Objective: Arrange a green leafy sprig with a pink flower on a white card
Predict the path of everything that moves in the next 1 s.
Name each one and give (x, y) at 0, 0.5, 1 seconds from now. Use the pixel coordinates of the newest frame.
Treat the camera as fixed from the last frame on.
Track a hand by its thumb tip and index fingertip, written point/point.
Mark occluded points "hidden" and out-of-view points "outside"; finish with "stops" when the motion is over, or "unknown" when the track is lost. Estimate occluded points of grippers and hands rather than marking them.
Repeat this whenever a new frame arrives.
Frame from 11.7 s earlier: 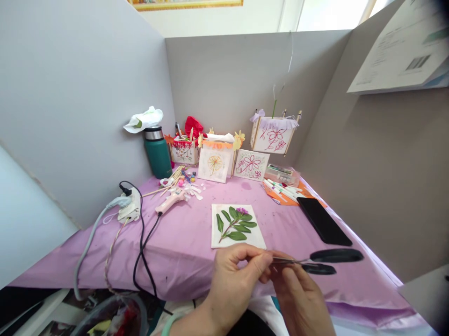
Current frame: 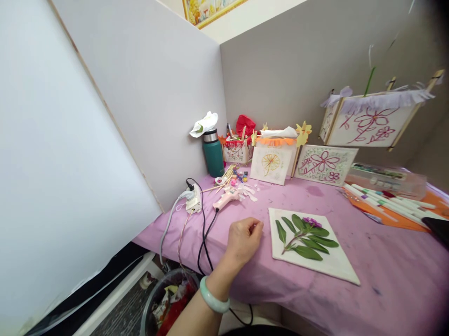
black-handled scissors: hidden (400, 309) (379, 302)
left hand: (261, 224)/(265, 229) (314, 266)/(318, 264) (341, 286)/(339, 297)

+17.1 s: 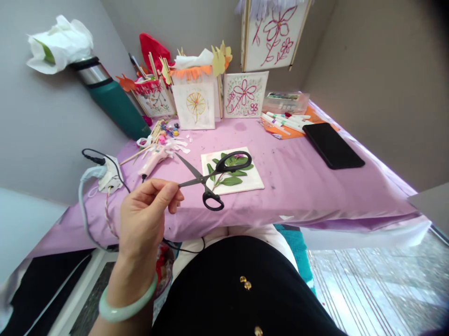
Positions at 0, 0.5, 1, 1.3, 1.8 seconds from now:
black-handled scissors: (210, 177) (211, 182) (234, 173) (270, 184) (307, 131)
left hand: (175, 185)/(176, 192) (179, 187)/(180, 195) (199, 181)/(200, 190) (228, 176)/(228, 184) (244, 242)/(239, 257)

